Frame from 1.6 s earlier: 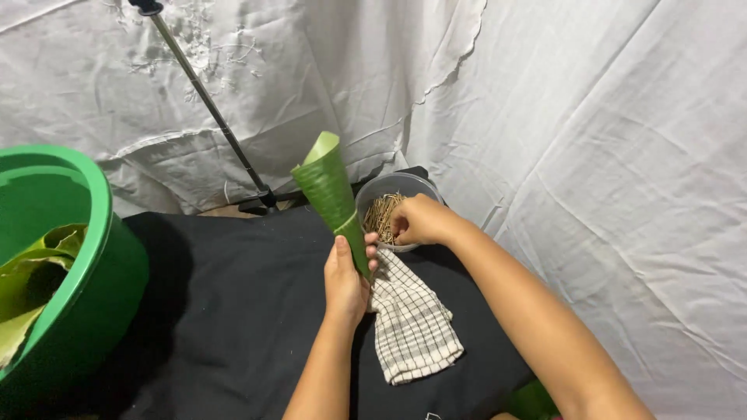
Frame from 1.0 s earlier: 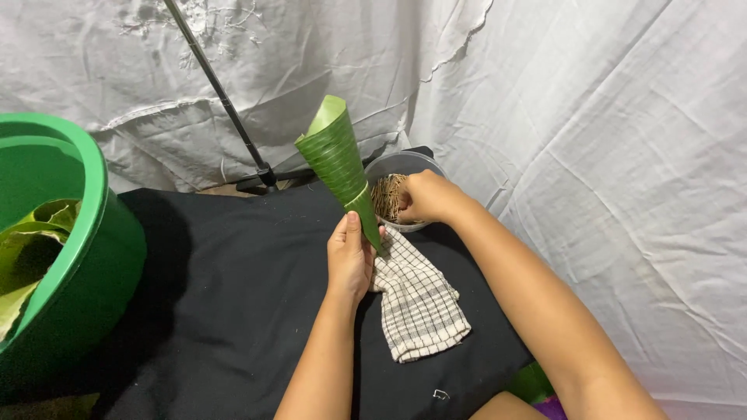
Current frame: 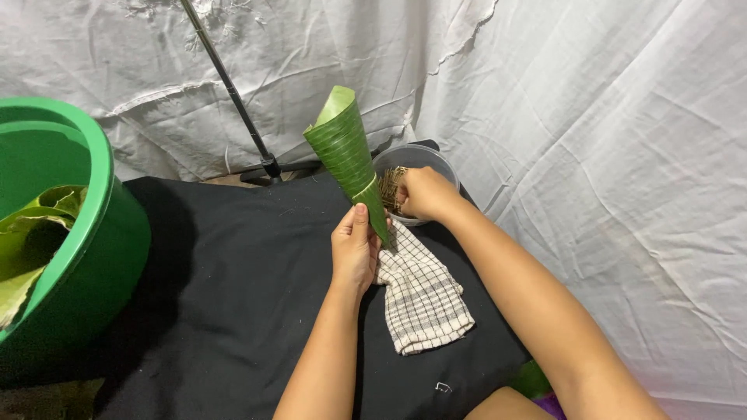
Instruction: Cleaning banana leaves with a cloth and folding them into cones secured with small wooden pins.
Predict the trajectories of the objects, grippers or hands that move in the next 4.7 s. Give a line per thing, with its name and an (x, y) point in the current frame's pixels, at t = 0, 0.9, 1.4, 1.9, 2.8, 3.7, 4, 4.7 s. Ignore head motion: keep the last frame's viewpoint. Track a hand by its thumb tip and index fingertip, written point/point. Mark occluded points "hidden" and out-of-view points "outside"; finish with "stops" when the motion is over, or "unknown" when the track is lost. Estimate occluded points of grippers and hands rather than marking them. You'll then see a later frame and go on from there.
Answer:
rolled banana leaf cone: (348, 157) (353, 154) (353, 153) (353, 152) (354, 153) (365, 149) (369, 152) (418, 151)
small wooden pin: hidden (419, 182) (417, 183) (401, 187) (386, 195) (388, 202) (392, 197) hidden
left hand: (361, 204)/(367, 197) (366, 203)/(370, 195) (369, 203)/(370, 194) (369, 203)/(371, 194) (363, 204)/(374, 199) (377, 210)/(382, 199) (376, 209)/(379, 196) (389, 215)/(379, 192)
right hand: (408, 208)/(402, 206) (427, 187)/(419, 177) (427, 191)/(420, 182) (414, 190)/(407, 180) (396, 195)/(410, 184) (392, 201)/(421, 188) (395, 196)/(411, 185) (423, 163)/(490, 115)

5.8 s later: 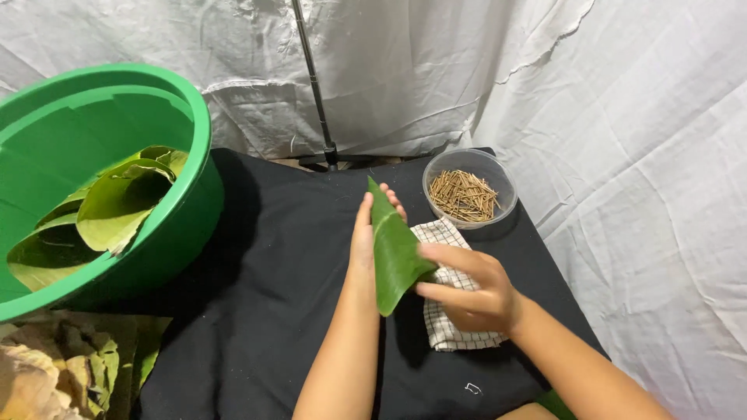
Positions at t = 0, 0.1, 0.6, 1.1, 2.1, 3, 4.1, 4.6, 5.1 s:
rolled banana leaf cone: (394, 251) (393, 250) (404, 240) (403, 237) (394, 234) (359, 248) (83, 228) (68, 220) (68, 220)
browned banana leaf strip: (23, 379) (23, 379) (23, 379) (23, 379) (23, 379) (23, 379) (23, 379) (23, 379) outside
left hand: (370, 193)/(383, 187) (359, 193)/(372, 179) (375, 191)/(396, 181) (356, 192)/(381, 176) (356, 199)/(368, 183) (363, 253)/(319, 222) (61, 240)/(46, 203) outside outside
right hand: (442, 281)/(414, 290) (427, 291)/(450, 248) (425, 254)/(393, 252) (448, 248)/(411, 223) (422, 269)/(450, 194) (387, 235)/(368, 212) (132, 206)/(134, 169) (171, 312)/(158, 307) outside/(54, 403)

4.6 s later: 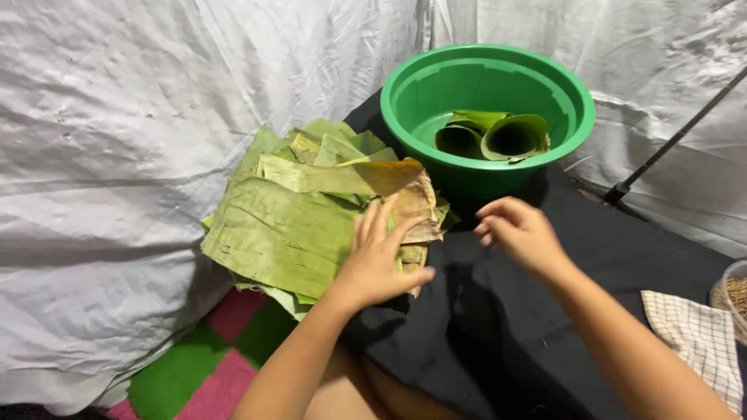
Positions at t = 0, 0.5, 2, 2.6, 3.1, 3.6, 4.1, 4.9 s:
light green banana leaf piece: hidden (394, 234) (484, 254) (576, 333) (581, 328) (444, 222) (312, 212) (285, 203)
browned banana leaf strip: (388, 182) (374, 179) (393, 181) (393, 181) (393, 181) (393, 181) (393, 181) (360, 154)
left hand: (432, 277)/(420, 219) (352, 253)/(343, 236) (411, 261)/(429, 255) (482, 364)/(503, 314) (506, 312)/(509, 296) (359, 209)/(372, 190) (362, 301)/(340, 233) (323, 228)/(326, 238)
right hand: (490, 221)/(481, 214) (412, 226)/(406, 224) (528, 276)/(521, 259) (675, 376)/(683, 366) (649, 370)/(656, 347) (519, 260)/(514, 237) (423, 226)/(442, 200) (414, 232)/(406, 220)

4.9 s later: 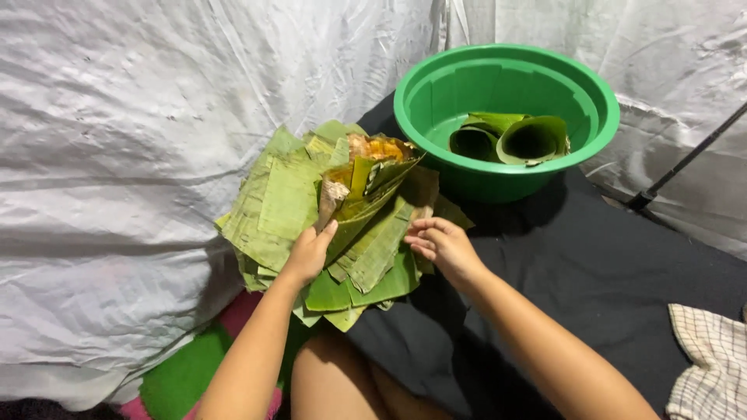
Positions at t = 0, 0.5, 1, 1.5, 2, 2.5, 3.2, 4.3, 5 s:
light green banana leaf piece: (294, 201) (301, 201) (313, 201) (317, 202) (254, 188) stops
yellow-green banana leaf piece: hidden hidden hidden (380, 257) (433, 244) (443, 251) (585, 310) (460, 229) (317, 209)
browned banana leaf strip: (371, 154) (388, 161) (400, 165) (401, 164) (406, 172) stops
left hand: (331, 228)/(334, 237) (340, 242)/(326, 199) (377, 260)/(378, 234) (365, 253)/(377, 241) (397, 293)/(418, 258) (375, 273)/(385, 267) (503, 314)/(498, 312) (352, 261)/(374, 233) (395, 294)/(396, 225)
right hand: (423, 235)/(415, 223) (398, 236)/(403, 228) (388, 244)/(402, 225) (391, 249)/(409, 240) (425, 251)/(438, 242) (458, 266)/(475, 254) (667, 352)/(654, 329) (562, 270)/(554, 266) (429, 247)/(430, 217)

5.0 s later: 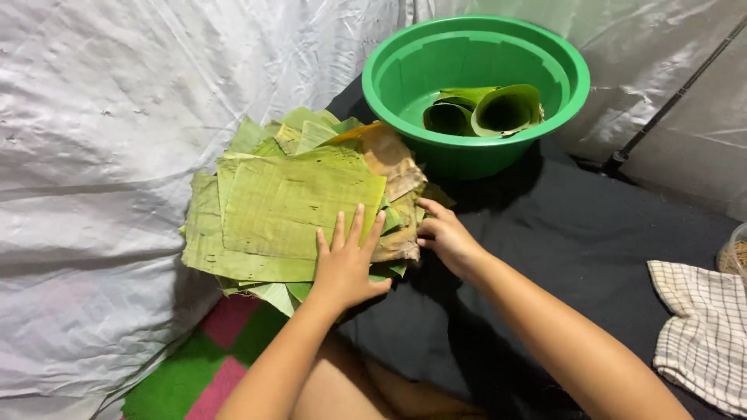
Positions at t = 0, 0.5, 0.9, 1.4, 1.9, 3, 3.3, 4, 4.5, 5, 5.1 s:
white checkered cloth: (703, 333) (703, 333) (703, 333) (703, 333) (703, 333) (703, 333) (703, 333) (703, 333) outside (556, 295) (551, 288)
dark green banana leaf piece: (365, 272) (365, 272) (365, 272) (339, 272) (344, 268) (401, 255) (458, 256) (682, 319) stops
browned banana leaf strip: (388, 154) (384, 148) (379, 146) (373, 139) (375, 137) (374, 143) (374, 153) stops
left hand: (387, 283)/(382, 213) (343, 244)/(356, 218) (343, 232)/(348, 211) (335, 220)/(336, 201) (340, 222)/(337, 197) (342, 239)/(359, 207) (383, 249)/(391, 208) (492, 292)/(480, 279) (511, 327)/(523, 279) (504, 312)/(509, 289) (505, 312)/(507, 289)
right hand: (418, 232)/(416, 201) (429, 220)/(439, 205) (405, 238)/(411, 212) (385, 258)/(375, 247) (394, 250)/(386, 243) (443, 253)/(447, 238) (511, 258)/(513, 251) (712, 338)/(717, 313) outside (554, 303)/(564, 271) (526, 299)/(537, 261)

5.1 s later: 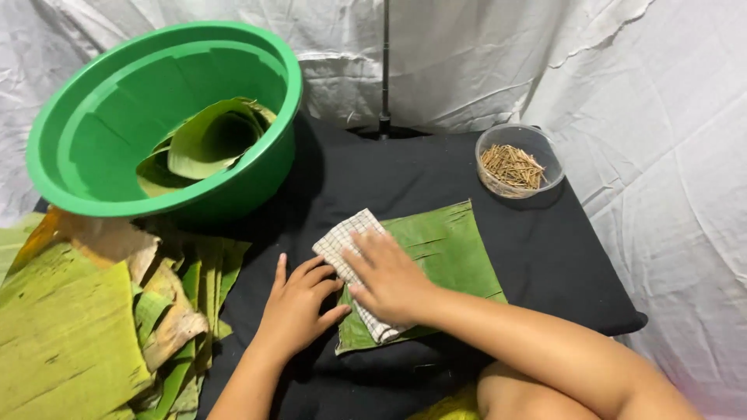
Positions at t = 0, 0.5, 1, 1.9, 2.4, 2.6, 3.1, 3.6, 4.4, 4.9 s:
white checkered cloth: (364, 271) (435, 245) (372, 278) (548, 265) (556, 241) (556, 241) (556, 241) (556, 261) (350, 286) (439, 253)
dark green banana leaf piece: (434, 257) (434, 257) (434, 257) (434, 257) (417, 259) (430, 243) (451, 252) (384, 277) stops
left hand: (346, 311)/(339, 288) (349, 333)/(336, 285) (349, 341)/(341, 289) (357, 365)/(350, 278) (335, 335)/(339, 321) (330, 286)/(334, 280) (357, 293)/(360, 276) (346, 301)/(336, 266) (333, 310)/(330, 277) (348, 307)/(333, 268)
right hand: (354, 290)/(347, 248) (417, 258)/(419, 217) (351, 296)/(349, 255) (531, 248)/(512, 228) (495, 285)/(491, 281) (505, 236)/(499, 237) (504, 222)/(503, 207) (533, 246)/(525, 218) (342, 294)/(328, 249) (427, 255)/(427, 213)

